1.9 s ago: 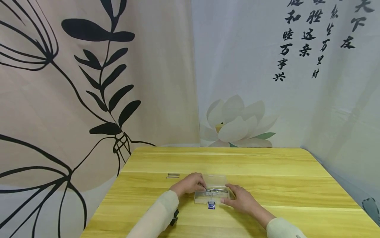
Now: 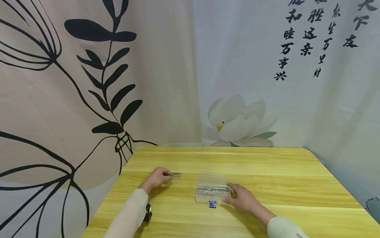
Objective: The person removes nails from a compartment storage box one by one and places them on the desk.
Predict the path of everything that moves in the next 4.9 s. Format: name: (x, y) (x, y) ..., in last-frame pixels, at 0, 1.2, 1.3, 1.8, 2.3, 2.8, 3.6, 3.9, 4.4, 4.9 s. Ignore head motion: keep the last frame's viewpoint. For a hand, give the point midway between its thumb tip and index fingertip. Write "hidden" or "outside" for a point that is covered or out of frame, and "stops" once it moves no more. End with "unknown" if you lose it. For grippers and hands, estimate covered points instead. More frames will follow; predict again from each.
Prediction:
left hand: (170, 177) (169, 178) (169, 178) (170, 177) (167, 175) (174, 168) (203, 175) (207, 178) (211, 182) (211, 185)

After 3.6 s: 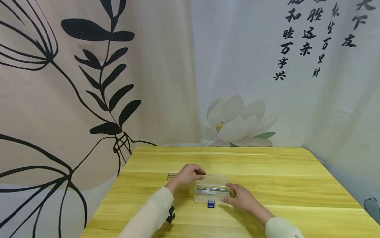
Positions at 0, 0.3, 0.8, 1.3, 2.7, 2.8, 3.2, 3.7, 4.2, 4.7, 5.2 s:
silver metal nail: hidden hidden hidden hidden hidden hidden hidden hidden hidden (215, 185) (204, 176)
left hand: (202, 176) (206, 179) (210, 182) (210, 185) (212, 189) (212, 189) (212, 190) (212, 191) (212, 190) (211, 186) (199, 177)

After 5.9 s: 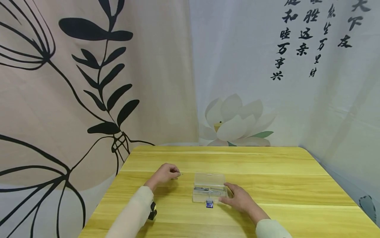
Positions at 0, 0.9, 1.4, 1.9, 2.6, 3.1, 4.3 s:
silver metal nail: (180, 174) (173, 179) stops
left hand: (177, 174) (169, 180) (165, 181) (164, 180) (171, 174) (191, 173) (209, 186)

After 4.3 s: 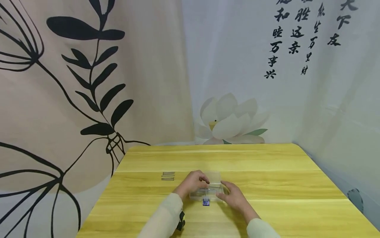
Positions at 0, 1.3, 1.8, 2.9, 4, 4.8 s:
silver metal nail: hidden hidden hidden (201, 182) (180, 179) (167, 181)
left hand: (206, 184) (206, 189) (206, 188) (196, 179) (171, 177) (158, 180)

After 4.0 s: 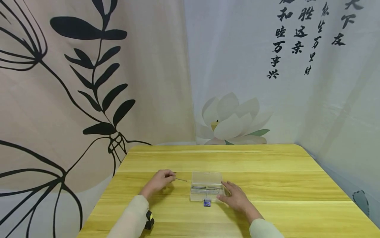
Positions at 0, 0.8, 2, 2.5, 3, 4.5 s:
silver metal nail: (180, 180) (168, 181) stops
left hand: (172, 178) (159, 180) (159, 181) (160, 179) (174, 173) (209, 186)

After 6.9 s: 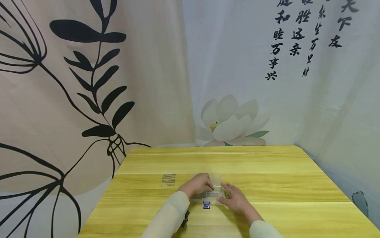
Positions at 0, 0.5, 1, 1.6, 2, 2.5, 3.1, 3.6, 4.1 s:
silver metal nail: hidden hidden hidden hidden hidden (213, 191) (209, 182) (194, 174) (177, 174)
left hand: (209, 191) (209, 191) (208, 191) (206, 191) (206, 191) (206, 191) (202, 184) (187, 176) (170, 175)

